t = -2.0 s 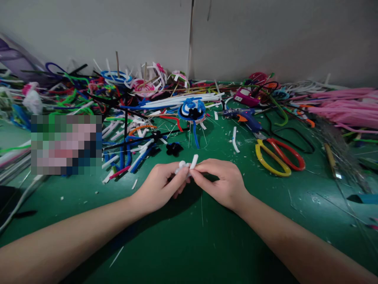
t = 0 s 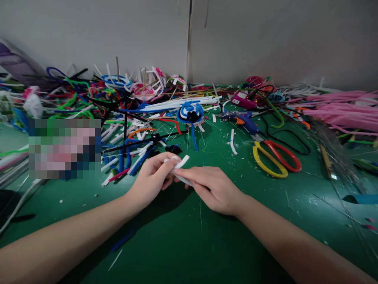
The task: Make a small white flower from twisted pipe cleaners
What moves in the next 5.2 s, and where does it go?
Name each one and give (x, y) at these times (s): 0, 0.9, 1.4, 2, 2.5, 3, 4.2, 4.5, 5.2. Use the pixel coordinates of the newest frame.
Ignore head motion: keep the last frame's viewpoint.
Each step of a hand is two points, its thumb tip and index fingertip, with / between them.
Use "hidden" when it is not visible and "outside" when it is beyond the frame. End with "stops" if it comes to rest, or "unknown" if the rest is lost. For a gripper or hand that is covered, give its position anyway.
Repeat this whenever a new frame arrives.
white pipe cleaner flower: (177, 167) (183, 172) (184, 176) (179, 166) (185, 169) (186, 171) (183, 170) (182, 170) (177, 158)
left hand: (178, 159)/(179, 168) (179, 161)/(176, 180) (185, 168)/(176, 184) (177, 160)/(174, 175) (184, 167)/(184, 174) (185, 169)/(185, 175) (183, 167)/(182, 175) (182, 165)/(182, 174) (180, 160)/(179, 166)
right hand: (194, 182)/(173, 173) (189, 176)/(187, 172) (189, 178)/(187, 175) (196, 174)/(196, 168) (188, 174)/(194, 184) (187, 179)/(192, 188) (191, 176)/(193, 188) (190, 176)/(193, 187) (194, 171)/(187, 158)

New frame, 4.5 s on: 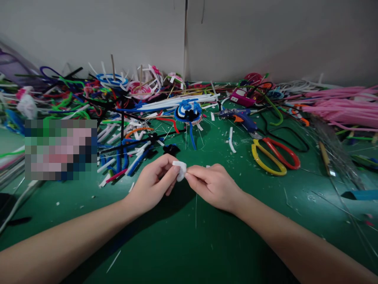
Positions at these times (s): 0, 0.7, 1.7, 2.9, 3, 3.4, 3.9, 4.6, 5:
white pipe cleaner flower: (180, 170) (175, 158) (172, 161) (178, 163) (178, 163) (181, 167) (183, 166) (180, 159) (179, 163)
left hand: (180, 165)/(180, 173) (178, 160)/(177, 166) (177, 156)/(175, 163) (181, 160)/(180, 166) (181, 161)/(180, 165) (183, 167)/(183, 169) (186, 171)/(186, 169) (182, 162)/(184, 165) (184, 167)/(183, 171)
right hand: (188, 176)/(191, 187) (192, 171)/(185, 158) (183, 169)/(179, 161) (185, 171)/(186, 174) (185, 171)/(185, 178) (186, 169)/(190, 185) (187, 173)/(191, 176) (191, 159)/(188, 159) (190, 162)/(186, 157)

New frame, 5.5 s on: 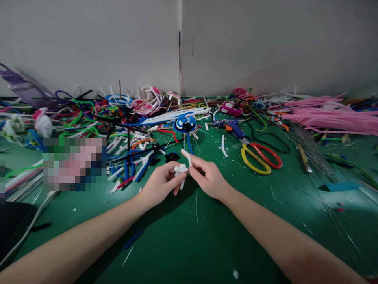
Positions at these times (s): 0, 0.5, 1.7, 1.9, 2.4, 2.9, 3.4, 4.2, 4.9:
left hand: (187, 174)/(186, 176) (187, 174)/(186, 172) (182, 164)/(185, 165) (181, 164)/(183, 163) (174, 158)/(183, 167) (181, 163)/(183, 169) (181, 164)/(184, 168) (179, 162)/(184, 164) (183, 168)/(183, 162)
right hand: (191, 168)/(181, 151) (190, 172)/(176, 155) (191, 167)/(184, 155) (191, 166)/(186, 155) (191, 166)/(189, 160) (189, 169)/(189, 168) (187, 166)/(186, 167) (187, 165)/(187, 166) (192, 166)/(189, 169)

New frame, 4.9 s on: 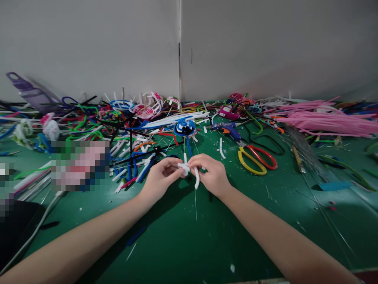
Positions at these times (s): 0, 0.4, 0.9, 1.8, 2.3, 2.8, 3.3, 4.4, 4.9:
left hand: (183, 168)/(182, 163) (180, 165)/(179, 162) (180, 167)/(180, 166) (179, 165)/(182, 167) (179, 166)/(181, 169) (177, 162)/(182, 166) (182, 168)/(179, 164) (182, 168)/(182, 170) (182, 168)/(183, 172)

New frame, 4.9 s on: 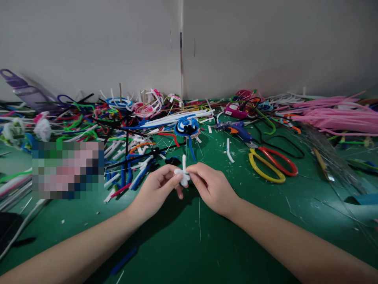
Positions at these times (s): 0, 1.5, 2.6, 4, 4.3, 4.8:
white pipe cleaner flower: (184, 177) (184, 178) (184, 181) (185, 183) stops
right hand: (192, 175)/(184, 177) (189, 181)/(184, 178) (188, 179)/(185, 180) (188, 183)/(184, 182) (188, 184)/(184, 182) (187, 185)/(185, 186)

